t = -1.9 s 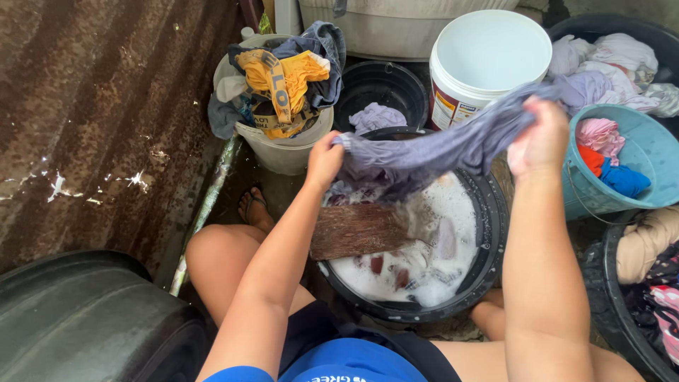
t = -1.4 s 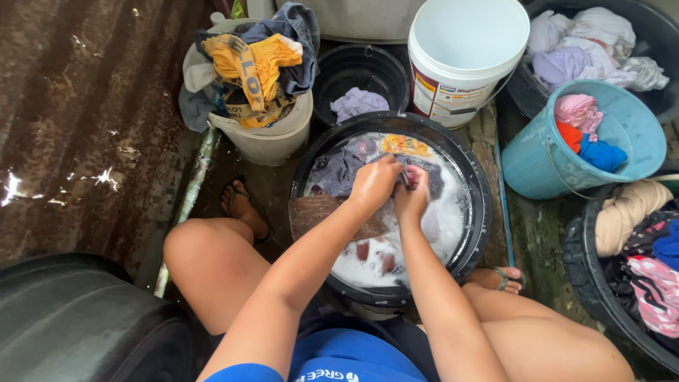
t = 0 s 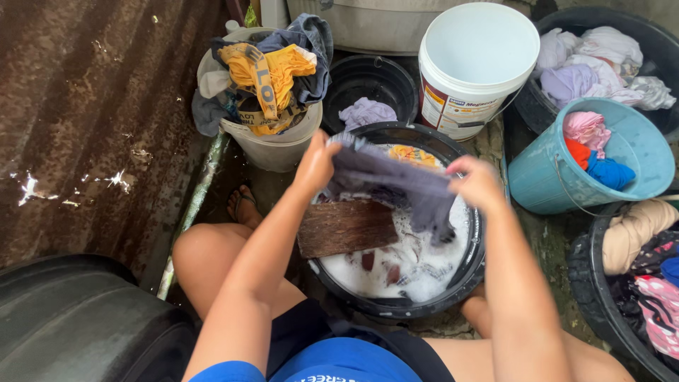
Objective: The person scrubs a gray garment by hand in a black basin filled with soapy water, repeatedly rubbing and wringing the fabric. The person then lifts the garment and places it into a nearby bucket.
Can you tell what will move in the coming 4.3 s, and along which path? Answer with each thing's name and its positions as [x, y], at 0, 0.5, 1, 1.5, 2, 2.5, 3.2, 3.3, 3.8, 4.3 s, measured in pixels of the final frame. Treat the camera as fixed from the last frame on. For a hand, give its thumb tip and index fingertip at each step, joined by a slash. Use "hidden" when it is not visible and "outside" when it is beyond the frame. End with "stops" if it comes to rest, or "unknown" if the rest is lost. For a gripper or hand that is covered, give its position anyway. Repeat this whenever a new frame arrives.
gray garment: [393, 183] [424, 82] [378, 202] [376, 204] [373, 198] [373, 198] [377, 193] [372, 191] [375, 198] [378, 195]
white soap bar: [439, 238] [439, 238] [439, 223] [438, 214] [400, 197] [403, 202] [347, 214] [402, 197] [409, 200] [423, 247]
left hand: [329, 157]/[340, 147] [325, 22]/outside [337, 215]/[343, 205] [333, 218]/[324, 217] [325, 216]/[317, 217] [325, 216]/[317, 217] [324, 215]/[317, 217] [324, 213]/[318, 213] [323, 213]/[318, 216] [337, 214]/[330, 212]
right hand: [452, 188]/[448, 172] [590, 31]/[586, 6] [432, 205]/[432, 197] [430, 222]/[449, 217] [401, 207]/[407, 199] [393, 214]/[401, 209] [351, 226]/[354, 219] [397, 206]/[403, 206] [409, 206]/[414, 200] [437, 228]/[449, 231]

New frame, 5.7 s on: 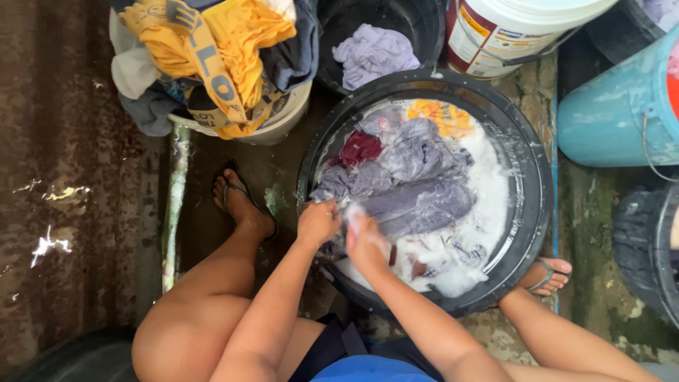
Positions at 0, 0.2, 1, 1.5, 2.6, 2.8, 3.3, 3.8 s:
gray garment: [403, 186] [397, 192] [417, 192] [435, 202] [496, 175] [650, 169] [542, 213] [577, 182]
white soap bar: [353, 215] [436, 193] [486, 256] stops
left hand: [339, 219]/[334, 216] [338, 220]/[335, 216] [404, 223]/[397, 214] [451, 261]/[459, 244] [623, 129]/[586, 108] outside [431, 179]/[432, 185] [494, 151]/[524, 166]
right hand: [360, 222]/[369, 211] [432, 196]/[435, 194] [416, 220]/[422, 214] [422, 209]/[428, 193] [473, 197]/[512, 162] [474, 174]/[481, 161] [553, 184]/[579, 154] outside/[622, 128]

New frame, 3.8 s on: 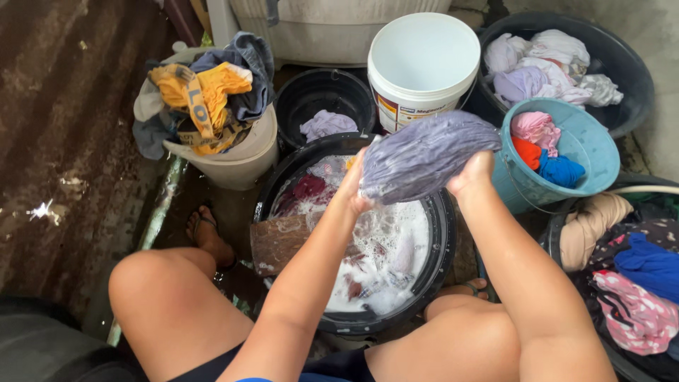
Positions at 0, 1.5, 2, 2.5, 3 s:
gray garment: [426, 157] [429, 174] [421, 188] [473, 146] [555, 148]
left hand: [376, 142]/[398, 152] [425, 213]/[440, 193] [410, 231]/[428, 220] [383, 164]/[389, 169] [332, 195]/[329, 192]
right hand: [475, 128]/[443, 122] [427, 143]/[413, 152] [415, 165]/[411, 171] [513, 153]/[503, 146] [460, 166]/[461, 157]

